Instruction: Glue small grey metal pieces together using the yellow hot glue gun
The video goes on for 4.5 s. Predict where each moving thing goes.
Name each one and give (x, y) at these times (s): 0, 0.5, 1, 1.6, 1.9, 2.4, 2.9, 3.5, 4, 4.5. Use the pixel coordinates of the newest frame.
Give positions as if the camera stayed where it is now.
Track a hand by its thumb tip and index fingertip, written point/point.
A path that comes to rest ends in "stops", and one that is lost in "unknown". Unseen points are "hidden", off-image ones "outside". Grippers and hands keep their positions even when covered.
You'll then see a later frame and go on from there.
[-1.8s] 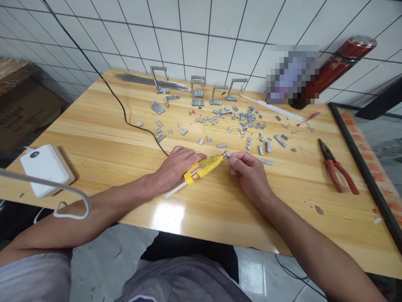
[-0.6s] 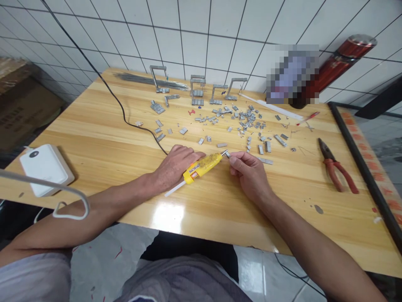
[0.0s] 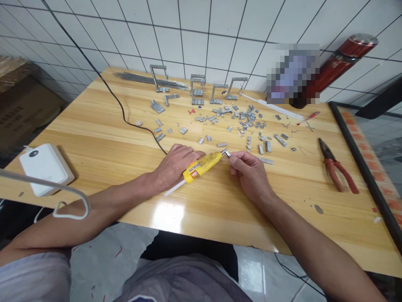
left hand: (199, 166)/(203, 158) (200, 164)/(203, 157) (200, 165)/(204, 160) (200, 167)/(204, 162) (201, 169)/(205, 163) (199, 168)/(202, 164) stops
right hand: (227, 158)/(229, 161) (229, 158)/(229, 160) (227, 159)/(230, 156) (230, 155)/(232, 152) (229, 157)/(227, 155) (232, 158)/(224, 157) stops

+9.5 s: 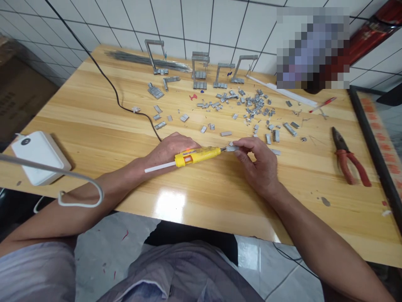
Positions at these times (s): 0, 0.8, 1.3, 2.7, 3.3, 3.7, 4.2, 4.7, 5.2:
right hand: (236, 150)/(232, 145) (235, 149)/(230, 147) (234, 149)/(233, 147) (235, 146)/(238, 143) (235, 148)/(237, 146) (238, 146)/(240, 144) (239, 146)/(241, 142) (238, 148)/(238, 144) (238, 148)/(240, 141)

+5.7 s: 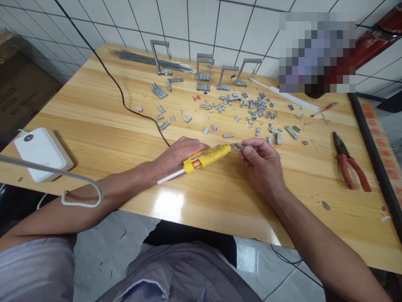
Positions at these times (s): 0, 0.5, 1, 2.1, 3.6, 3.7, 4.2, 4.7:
small grey metal piece assembly: (239, 146) (239, 146) (238, 147) (236, 148) (234, 150) stops
left hand: (205, 159)/(211, 155) (204, 158)/(210, 153) (204, 160)/(210, 154) (206, 162)/(209, 158) (200, 158)/(205, 156) (200, 155)/(204, 155) stops
right hand: (243, 148)/(244, 144) (243, 146)/(243, 145) (243, 145)/(242, 149) (240, 148)/(239, 147) (238, 151)/(238, 148) (238, 150)/(238, 148) (239, 151)/(237, 151) (239, 150)/(236, 151)

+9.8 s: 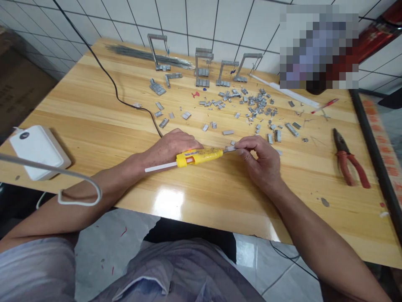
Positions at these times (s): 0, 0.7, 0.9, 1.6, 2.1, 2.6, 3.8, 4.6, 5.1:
yellow hot glue gun: (199, 156) (199, 156) (199, 156) (198, 155) (198, 155) (197, 151) (127, 112) (127, 116) (118, 101)
left hand: (198, 153)/(202, 155) (198, 152)/(201, 153) (198, 152)/(202, 154) (197, 154)/(201, 153) (197, 154)/(201, 154) (198, 152)/(201, 149) (109, 111)/(112, 114) (106, 116)/(114, 119) (111, 114)/(111, 108)
right hand: (238, 148)/(234, 149) (239, 147)/(236, 148) (237, 148)/(235, 148) (238, 147)/(236, 148) (237, 148)/(236, 147) (239, 144)/(237, 141) (236, 146)/(231, 142) stops

